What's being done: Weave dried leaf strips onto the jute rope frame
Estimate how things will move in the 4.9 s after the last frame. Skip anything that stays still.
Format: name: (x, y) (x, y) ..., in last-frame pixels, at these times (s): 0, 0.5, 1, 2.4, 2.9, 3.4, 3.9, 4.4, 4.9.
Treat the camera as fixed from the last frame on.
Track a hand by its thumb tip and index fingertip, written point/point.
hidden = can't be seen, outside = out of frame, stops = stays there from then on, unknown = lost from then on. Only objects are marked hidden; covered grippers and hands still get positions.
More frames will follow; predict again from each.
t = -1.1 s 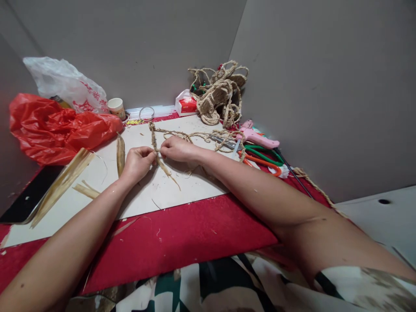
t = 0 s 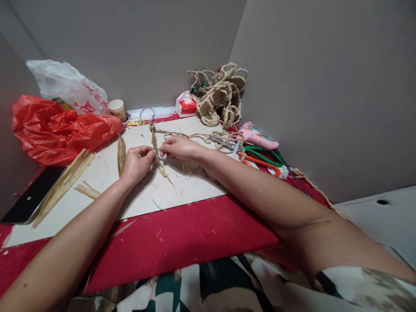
left hand: (157, 152)/(158, 158) (159, 152)/(154, 155) (155, 152)/(154, 153) (158, 163)/(156, 160) (142, 141)/(138, 153) (111, 169)/(108, 173) (143, 170)/(143, 171) (161, 152)/(161, 157) (159, 157)/(155, 163)
right hand: (161, 152)/(162, 158) (157, 156)/(156, 162) (156, 140)/(158, 150) (156, 158)/(165, 158) (157, 157)/(160, 160) (157, 158)/(159, 161) (158, 156)/(159, 159) (158, 154)/(164, 155) (162, 160)/(165, 165)

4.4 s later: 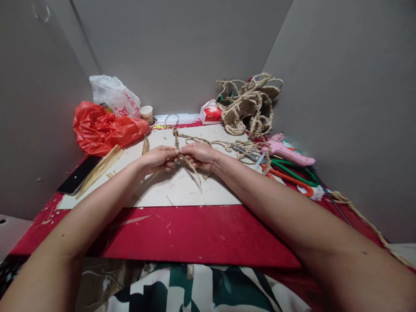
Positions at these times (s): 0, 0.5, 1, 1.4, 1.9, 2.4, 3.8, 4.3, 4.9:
braided straw rope with loose leaf ends: (177, 142) (177, 146) (176, 146) (174, 144) (176, 146) (175, 146) (172, 149) stops
dried leaf strip: (110, 176) (110, 176) (110, 176) (110, 176) (110, 176) (110, 176) (110, 176) (120, 164) (137, 146)
left hand: (181, 152)/(180, 157) (179, 157)/(174, 161) (178, 158)/(170, 160) (176, 155)/(174, 158) (179, 159)/(177, 164) (175, 164)/(173, 167) (177, 158)/(177, 164) unknown
right hand: (178, 154)/(183, 155) (181, 160)/(183, 164) (178, 159)/(178, 165) (176, 155)/(181, 164) (177, 157)/(184, 162) (176, 160)/(182, 162) (185, 157)/(185, 163) unknown

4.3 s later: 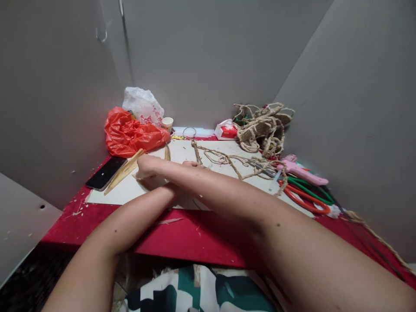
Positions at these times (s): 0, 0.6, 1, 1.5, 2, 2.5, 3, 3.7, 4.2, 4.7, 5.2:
dried leaf strip: (167, 163) (191, 146) (214, 188) (214, 177) (203, 177) (205, 177) (204, 178) (399, 93) (204, 170) (188, 140) (210, 161)

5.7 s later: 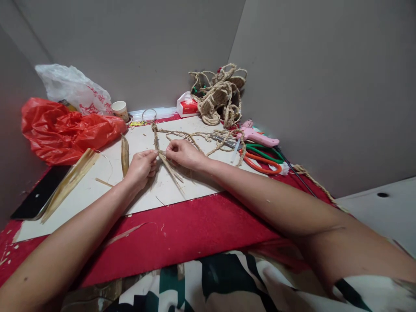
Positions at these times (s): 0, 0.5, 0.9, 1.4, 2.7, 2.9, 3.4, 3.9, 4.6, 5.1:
right hand: (164, 154)/(168, 155) (164, 152)/(167, 153) (164, 155)/(173, 163) (170, 155)/(175, 162) (166, 150)/(164, 151) (166, 148)/(165, 151) (166, 155)/(164, 157) (167, 152)/(163, 149) (166, 157)/(169, 159) (163, 158)/(167, 164)

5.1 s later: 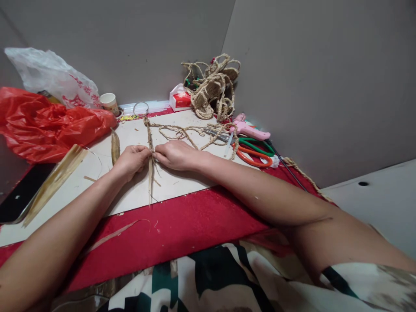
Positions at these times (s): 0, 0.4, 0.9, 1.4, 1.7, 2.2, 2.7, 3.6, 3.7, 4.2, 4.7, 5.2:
left hand: (154, 152)/(148, 157) (155, 151)/(153, 157) (154, 152)/(155, 159) (154, 152)/(152, 159) (151, 153)/(152, 156) (152, 153)/(144, 157) (150, 155)/(148, 154) (150, 151)/(151, 151) (150, 151)/(151, 151) (150, 160)/(151, 163) (155, 165)/(153, 163) (143, 145)/(144, 145)

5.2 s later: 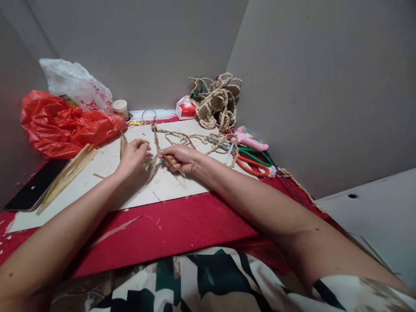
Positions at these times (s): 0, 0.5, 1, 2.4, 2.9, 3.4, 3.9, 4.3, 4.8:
left hand: (152, 147)/(153, 148) (163, 157)/(162, 163) (161, 158)/(158, 164) (164, 156)/(160, 160) (160, 160)/(160, 165) (158, 168)/(157, 166) (181, 182)/(177, 187) (138, 141)/(137, 140) (155, 151)/(153, 161)
right hand: (159, 155)/(162, 157) (163, 158)/(166, 164) (165, 160)/(167, 166) (160, 152)/(164, 162) (160, 157)/(167, 160) (159, 160)/(170, 160) (159, 159)/(162, 160) (153, 159)/(155, 160) (156, 157)/(156, 161)

